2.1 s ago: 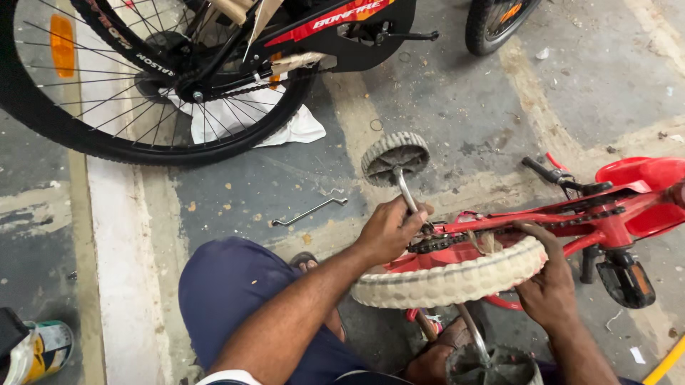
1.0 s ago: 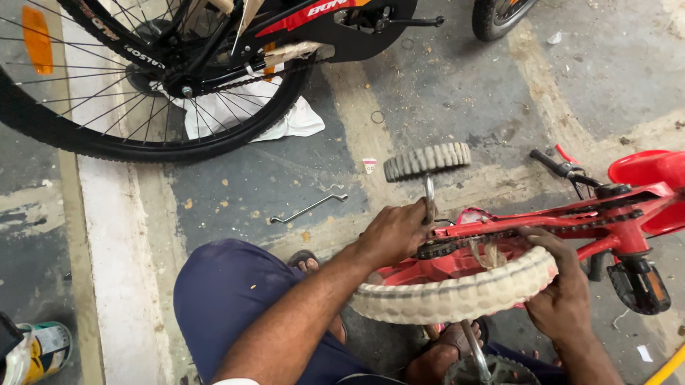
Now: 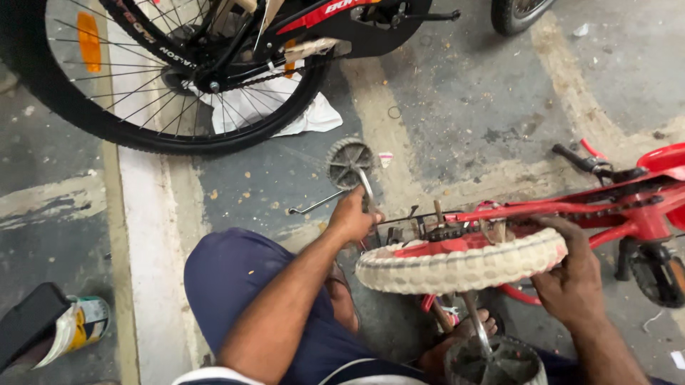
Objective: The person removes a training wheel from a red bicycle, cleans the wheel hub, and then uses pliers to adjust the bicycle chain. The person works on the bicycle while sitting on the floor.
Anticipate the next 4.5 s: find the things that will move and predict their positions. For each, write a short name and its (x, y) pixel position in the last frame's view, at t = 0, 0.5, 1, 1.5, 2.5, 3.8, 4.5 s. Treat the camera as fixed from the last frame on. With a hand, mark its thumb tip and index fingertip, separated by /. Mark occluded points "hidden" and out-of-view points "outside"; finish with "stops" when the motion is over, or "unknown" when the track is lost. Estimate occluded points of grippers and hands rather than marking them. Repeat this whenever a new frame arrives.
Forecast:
red children's bicycle: (637, 212) (642, 212) (679, 228) (652, 228) (652, 204) (666, 218) (628, 200)
red wheel with worn white tire: (460, 262) (445, 257) (470, 262) (475, 256) (473, 210) (468, 227) (440, 219)
gray training wheel with metal bracket: (350, 165) (343, 212) (339, 215) stops
gray training wheel with red hub: (495, 363) (495, 363) (495, 363) (495, 363) (495, 363) (495, 363) (390, 318)
left hand: (382, 217)/(376, 193) (373, 231)/(352, 221) (434, 269)/(435, 213) (448, 287)/(488, 229) (442, 236)/(476, 184) (415, 248)/(424, 200) (403, 277)/(399, 276)
right hand: (529, 258)/(547, 219) (517, 256)/(537, 217) (502, 282)/(499, 276) (476, 283)/(453, 272) (450, 236)/(435, 217) (446, 263)/(453, 258) (404, 292)/(415, 270)

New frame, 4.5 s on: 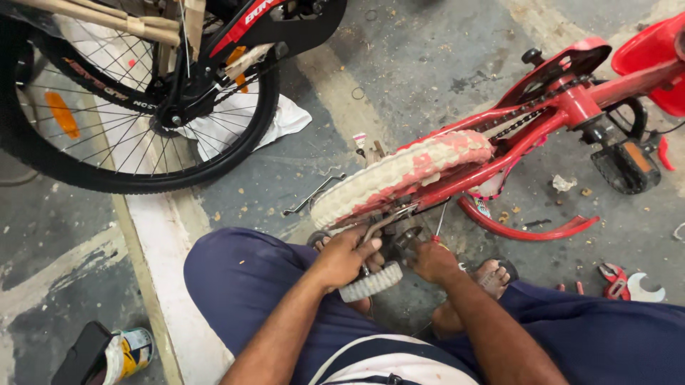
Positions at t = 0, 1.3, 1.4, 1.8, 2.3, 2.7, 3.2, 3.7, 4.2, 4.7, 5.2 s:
red children's bicycle: (573, 104) (521, 102) (523, 101) (522, 95) (528, 97) (517, 94) (519, 92) (538, 86) (544, 86) (548, 85) (547, 92)
red wheel with worn white tire: (402, 179) (418, 167) (420, 159) (415, 153) (415, 154) (414, 153) (413, 155) (413, 149) (409, 151) stops
gray training wheel with red hub: (370, 282) (449, 262) (445, 260) (447, 251) (456, 243) (442, 227) (437, 234) (393, 229) (404, 223) (414, 217) (389, 225)
left hand: (379, 243)/(379, 243) (383, 185)/(386, 138) (379, 184)/(385, 136) (382, 175)/(384, 126) (384, 178)/(388, 131) (371, 171)/(383, 128) (386, 181)/(380, 129) (390, 175)/(387, 123) (388, 173)/(391, 122) (390, 174)/(387, 125) (393, 173)/(388, 127)
right hand: (396, 258)/(405, 236) (443, 237)/(438, 203) (437, 240)/(434, 205) (441, 222)/(436, 188) (446, 213)/(452, 193) (435, 252)/(426, 205) (443, 199)/(436, 192) (399, 190)/(397, 172) (398, 203)/(403, 203) (446, 181)/(460, 179) (394, 195)/(410, 185)

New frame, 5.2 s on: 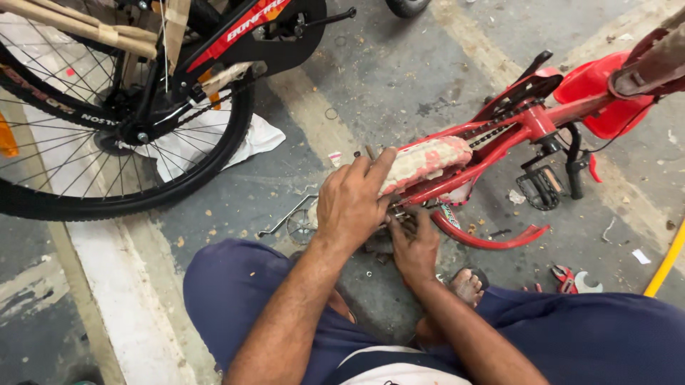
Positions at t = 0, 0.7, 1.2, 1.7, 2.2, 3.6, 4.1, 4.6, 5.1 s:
red children's bicycle: (535, 120) (537, 122) (535, 121) (524, 118) (534, 117) (530, 119) (528, 116) (515, 115) (521, 127)
red wheel with worn white tire: (400, 170) (400, 174) (399, 174) (389, 190) (389, 190) (385, 198) (388, 197) (393, 204) (399, 215)
gray training wheel with red hub: (381, 242) (380, 282) (389, 305) stops
left hand: (394, 191)/(392, 148) (397, 194)/(391, 153) (394, 206)/(386, 150) (350, 153)/(351, 139) (381, 152)/(385, 150) (386, 189)/(401, 178) (361, 170)/(366, 168) (354, 167)/(364, 162) (375, 148)/(376, 146)
right hand: (387, 213)/(402, 202) (389, 207)/(395, 198) (375, 240)/(382, 235) (417, 227)/(426, 215) (466, 208)/(505, 176) (410, 207)/(424, 164) (426, 200)/(436, 158) (431, 203)/(448, 164) (437, 212)/(438, 191)

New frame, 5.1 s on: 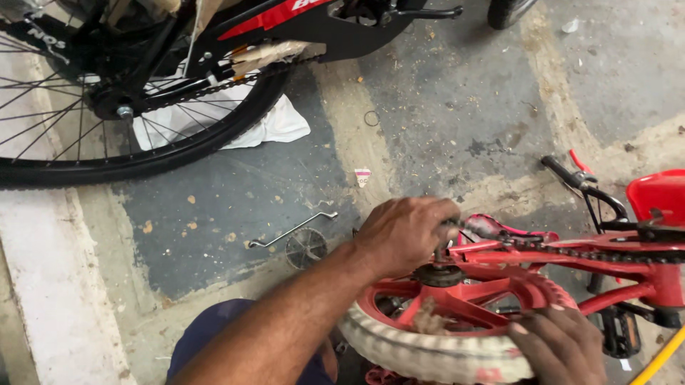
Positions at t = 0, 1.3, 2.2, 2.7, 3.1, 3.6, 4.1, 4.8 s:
red children's bicycle: (637, 269) (652, 273) stops
red wheel with worn white tire: (455, 326) (394, 311) (489, 357) (504, 376) outside outside outside outside
left hand: (451, 233)/(448, 224) (433, 208)/(428, 188) (424, 317)/(405, 276) (432, 319)/(434, 302) (467, 311)/(467, 291) (559, 367)/(539, 336) (516, 340)/(478, 289) (482, 367)/(448, 326)
right hand: (505, 343)/(516, 319) (402, 335)/(411, 286) (680, 363)/(608, 316) (646, 379)/(590, 344) outside/(608, 371) outside outside outside/(502, 364)

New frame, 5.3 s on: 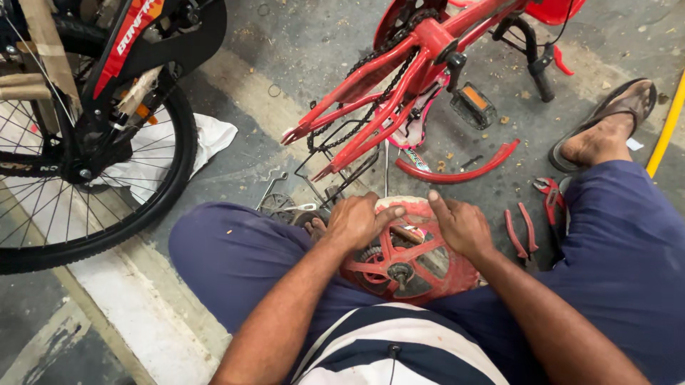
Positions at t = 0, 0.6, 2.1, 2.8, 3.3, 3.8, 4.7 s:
right hand: (433, 194)/(439, 210) (427, 191)/(435, 205) (441, 229)/(453, 228) (382, 251)/(383, 248) (391, 215)/(394, 221) (366, 275)/(363, 272) (406, 212)/(410, 214)

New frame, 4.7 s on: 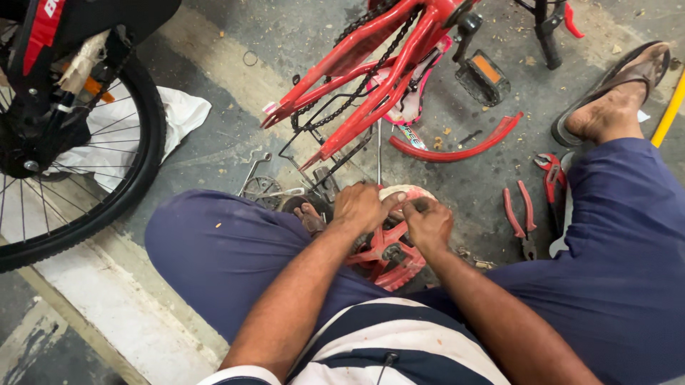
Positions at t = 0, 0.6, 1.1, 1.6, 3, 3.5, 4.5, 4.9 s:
red wheel with worn white tire: (394, 242) (393, 239) (391, 238) (392, 238) (418, 197) (431, 179) (414, 210) (416, 213)
left hand: (404, 196)/(376, 198) (398, 191)/(374, 193) (395, 187)/(370, 192) (399, 190)/(374, 193) (397, 160)/(372, 157) (409, 158)/(391, 164) (416, 191)/(392, 176) (408, 192)/(387, 181)
right hand: (403, 197)/(407, 198) (388, 206)/(390, 201) (372, 235)/(372, 232) (395, 258)/(406, 246) (471, 188)/(505, 140) (430, 223)/(465, 205) (420, 173)/(420, 172) (416, 191)/(415, 190)

